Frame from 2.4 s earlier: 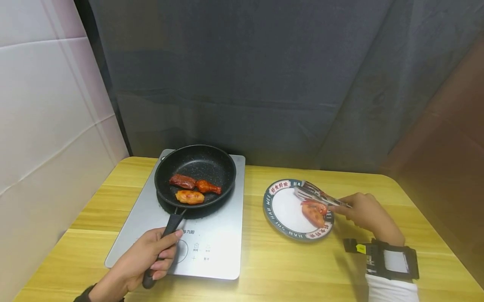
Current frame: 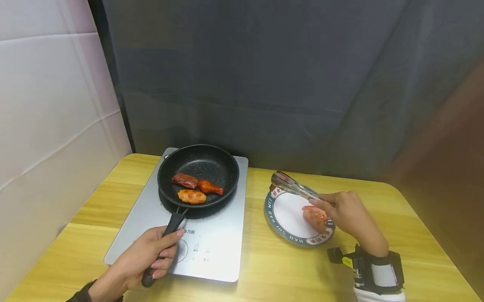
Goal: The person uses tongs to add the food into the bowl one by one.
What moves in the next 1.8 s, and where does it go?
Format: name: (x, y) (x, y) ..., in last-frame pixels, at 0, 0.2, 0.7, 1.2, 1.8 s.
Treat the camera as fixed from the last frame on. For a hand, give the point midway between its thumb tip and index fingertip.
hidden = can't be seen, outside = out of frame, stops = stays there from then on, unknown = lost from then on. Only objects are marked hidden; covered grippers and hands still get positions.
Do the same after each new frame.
metal tongs: (296, 187) (289, 186) (259, 173) (236, 166) hidden
small dark red sausage: (273, 186) (267, 182) (237, 173) (217, 169) hidden
right hand: (319, 200) (313, 199) (284, 188) (256, 175) unknown

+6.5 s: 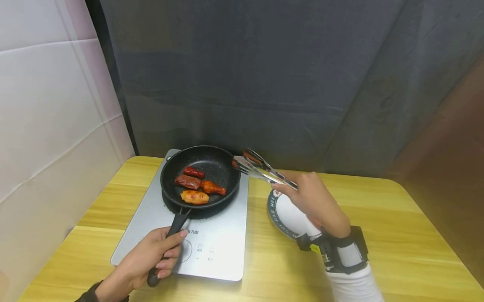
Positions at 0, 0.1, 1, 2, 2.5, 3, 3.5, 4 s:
metal tongs: hidden (276, 173) (315, 193) (340, 207) (342, 209) (329, 205) (335, 200) (325, 188)
pink shrimp: hidden hidden (323, 211) (323, 211) (323, 211) (318, 211) (320, 204) (310, 194)

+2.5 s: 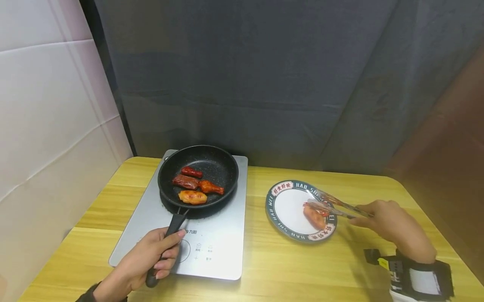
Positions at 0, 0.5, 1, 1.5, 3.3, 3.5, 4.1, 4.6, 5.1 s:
metal tongs: (340, 207) (327, 203) (333, 198) (323, 186) (227, 169) (227, 170) (228, 170) (233, 160) (265, 161)
pink shrimp: (321, 211) (316, 209) (318, 203) (308, 192) (220, 177) stops
right hand: (356, 215) (348, 215) (352, 208) (343, 198) (247, 174) (246, 175) (247, 176) (251, 167) (284, 171)

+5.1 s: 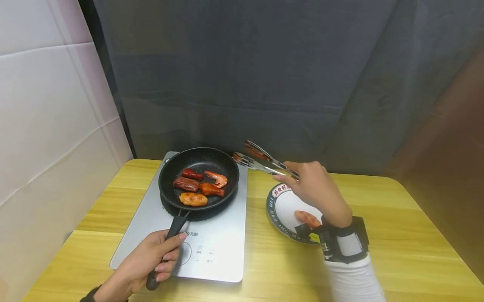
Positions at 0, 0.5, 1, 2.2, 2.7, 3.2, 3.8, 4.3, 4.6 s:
metal tongs: (266, 163) (293, 181) (316, 194) (334, 223) (334, 224) (332, 223) (327, 216) (307, 200) (295, 187)
orange chicken wing: (307, 219) (307, 219) (307, 219) (307, 219) (306, 218) (305, 217) (300, 207) (281, 191) (269, 180)
right hand: (284, 173) (311, 189) (336, 205) (351, 235) (350, 239) (351, 237) (345, 227) (327, 208) (315, 196)

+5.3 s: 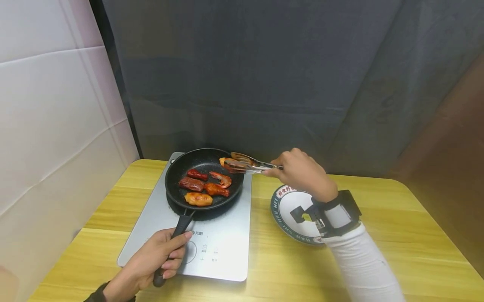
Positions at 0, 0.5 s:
metal tongs: (253, 165) (235, 162)
orange chicken wing: (230, 163) (215, 162)
right hand: (272, 170) (254, 170)

